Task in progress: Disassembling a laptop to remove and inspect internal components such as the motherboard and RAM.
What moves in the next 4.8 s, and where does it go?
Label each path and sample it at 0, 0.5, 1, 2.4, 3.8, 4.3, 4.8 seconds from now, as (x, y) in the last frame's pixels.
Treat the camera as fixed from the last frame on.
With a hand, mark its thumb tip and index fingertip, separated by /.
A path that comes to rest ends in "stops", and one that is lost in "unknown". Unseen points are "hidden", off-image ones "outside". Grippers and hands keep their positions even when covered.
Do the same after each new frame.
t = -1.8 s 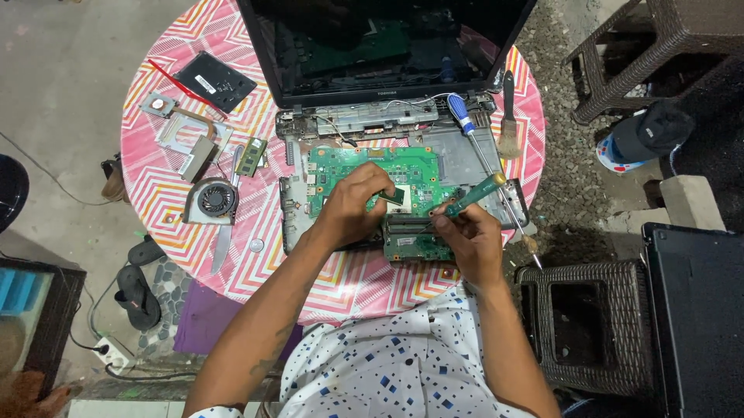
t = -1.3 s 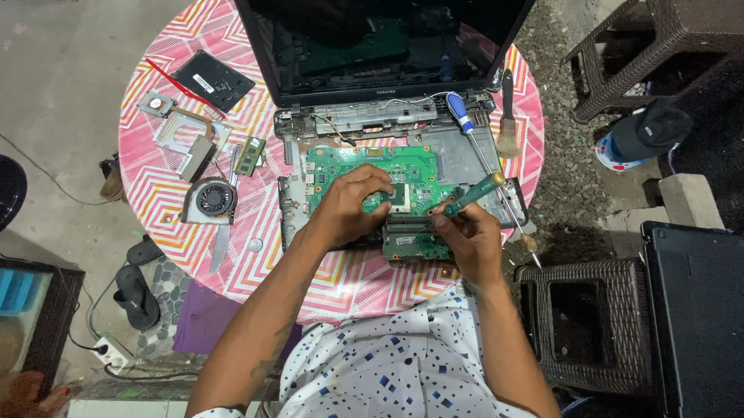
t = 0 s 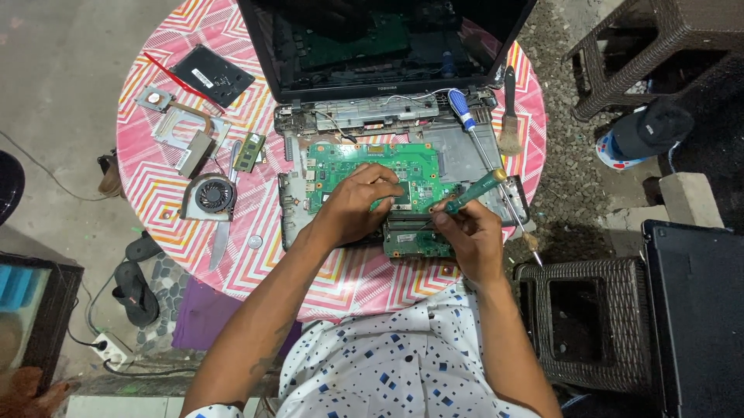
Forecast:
green-handled screwdriver with yellow cap: (467, 196) (472, 188) (471, 154) (408, 192) (406, 190) (406, 190) (450, 150)
right hand: (438, 214)/(435, 209) (444, 209)/(441, 208) (462, 168)/(452, 169) (415, 198)/(409, 185) (415, 195)/(404, 178) (415, 195)/(405, 179) (435, 167)/(423, 155)

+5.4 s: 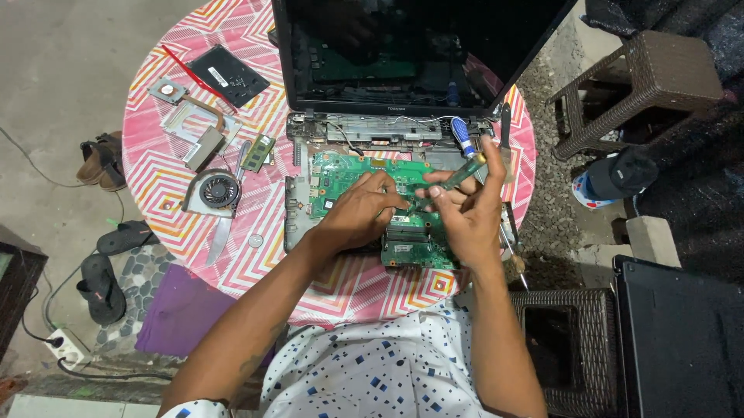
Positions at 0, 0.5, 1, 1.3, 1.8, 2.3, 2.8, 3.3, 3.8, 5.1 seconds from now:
green-handled screwdriver with yellow cap: (451, 181) (436, 191) (436, 191) (431, 181) (423, 173) (408, 177) (403, 189) (413, 177) (421, 173) (422, 174)
left hand: (392, 210)/(397, 213) (393, 211)/(397, 209) (392, 211)/(396, 209) (393, 210)/(399, 208) (391, 211)/(396, 210) (391, 212)/(394, 212) (388, 211)/(388, 212) (389, 203)/(397, 196) (387, 212)/(401, 195) (387, 209)/(395, 201)
right hand: (438, 191)/(489, 140) (418, 193)/(462, 159) (419, 187)/(465, 166) (410, 176)/(453, 153) (401, 170)/(437, 144) (403, 175)/(403, 150) (400, 188)/(379, 172) (412, 179)/(401, 159) (422, 175)/(409, 155) (424, 175)/(415, 156)

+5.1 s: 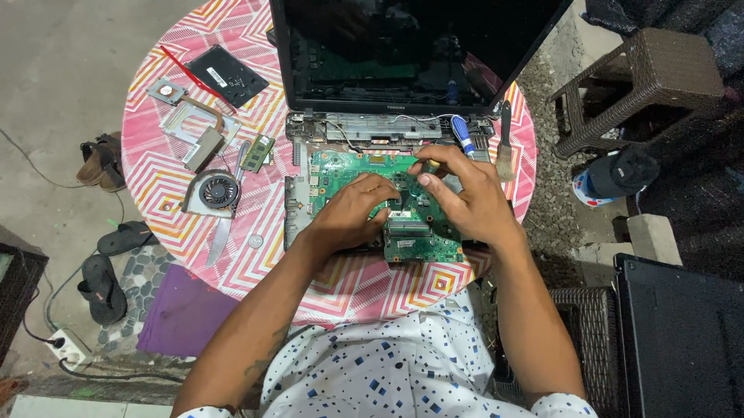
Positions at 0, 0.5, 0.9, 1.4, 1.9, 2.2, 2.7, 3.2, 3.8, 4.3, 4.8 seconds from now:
green-handled screwdriver with yellow cap: (422, 173) (420, 174) (418, 176) (416, 175) (422, 178) (423, 176) (421, 175) (412, 181) (467, 155) (414, 200) (420, 200)
left hand: (387, 208)/(395, 200) (386, 209)/(394, 210) (385, 205)/(391, 208) (384, 207)/(390, 208) (383, 208)/(388, 208) (385, 208)/(388, 207) (384, 208)/(388, 207) (385, 208)/(386, 206) (384, 209)/(391, 204) (374, 200)/(391, 204) (375, 203)/(394, 188)
right hand: (424, 174)/(415, 154) (422, 175)/(413, 156) (415, 178)/(406, 157) (415, 183)/(408, 156) (406, 185)/(421, 169) (404, 183)/(424, 172) (403, 184)/(419, 171) (399, 189)/(407, 172) (448, 153)/(447, 146) (405, 212)/(400, 197) (406, 217)/(396, 196)

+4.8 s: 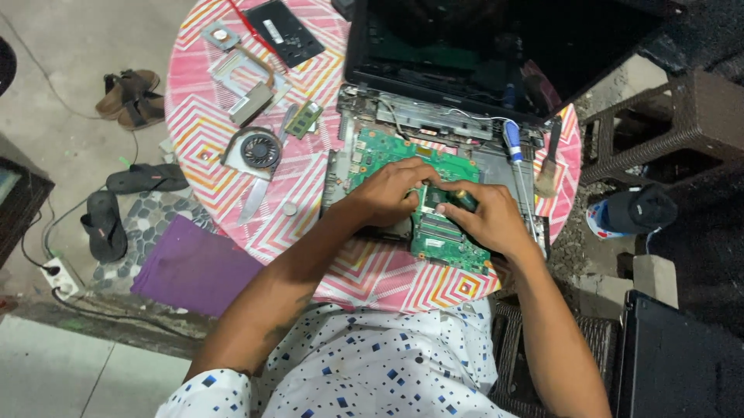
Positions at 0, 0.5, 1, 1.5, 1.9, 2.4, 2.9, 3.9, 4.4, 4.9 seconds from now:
green-handled screwdriver with yellow cap: (463, 200) (465, 202) (464, 200) (462, 200) (453, 196) (482, 172) (492, 178) (476, 184) (464, 185) (470, 180)
left hand: (416, 194)/(439, 182) (415, 203)/(437, 179) (420, 205)/(438, 180) (416, 201)/(428, 195) (419, 201)/(424, 201) (419, 201)/(429, 191) (423, 202)/(429, 196) (423, 204)/(427, 196) (414, 189)/(423, 197) (414, 185)/(435, 184)
right hand: (445, 214)/(439, 190) (442, 217)/(440, 188) (440, 215)/(437, 191) (440, 211)/(436, 189) (439, 212)/(438, 190) (486, 183)/(476, 143) (506, 168)/(482, 167) (457, 198)/(460, 203) (438, 197)/(436, 195) (448, 185)/(446, 187)

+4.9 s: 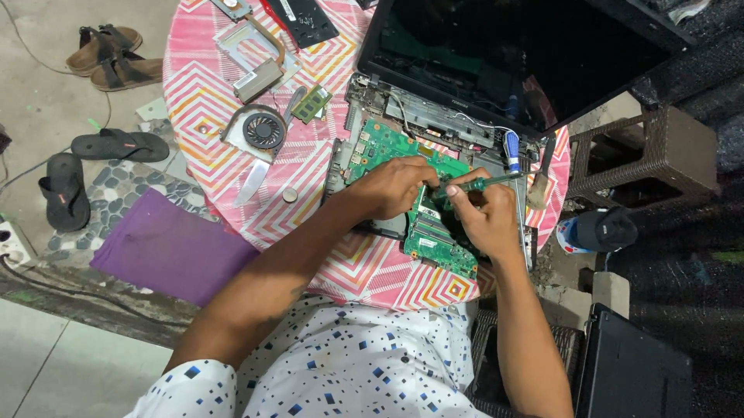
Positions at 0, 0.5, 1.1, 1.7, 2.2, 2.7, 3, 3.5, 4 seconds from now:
green-handled screwdriver with yellow cap: (474, 185) (470, 180) (499, 167) (518, 201) (497, 203) (489, 200) (485, 192) (486, 186) (497, 187)
left hand: (416, 183)/(437, 184) (413, 188)/(441, 172) (414, 197)/(436, 187) (422, 205)/(429, 184) stops
right hand: (452, 187)/(450, 189) (445, 185)/(442, 183) (483, 182)/(480, 189) (517, 201)/(531, 195) (498, 202)/(503, 194) (480, 205)/(481, 192) (471, 192)/(489, 200) (473, 184)/(485, 192) (488, 182)/(496, 191)

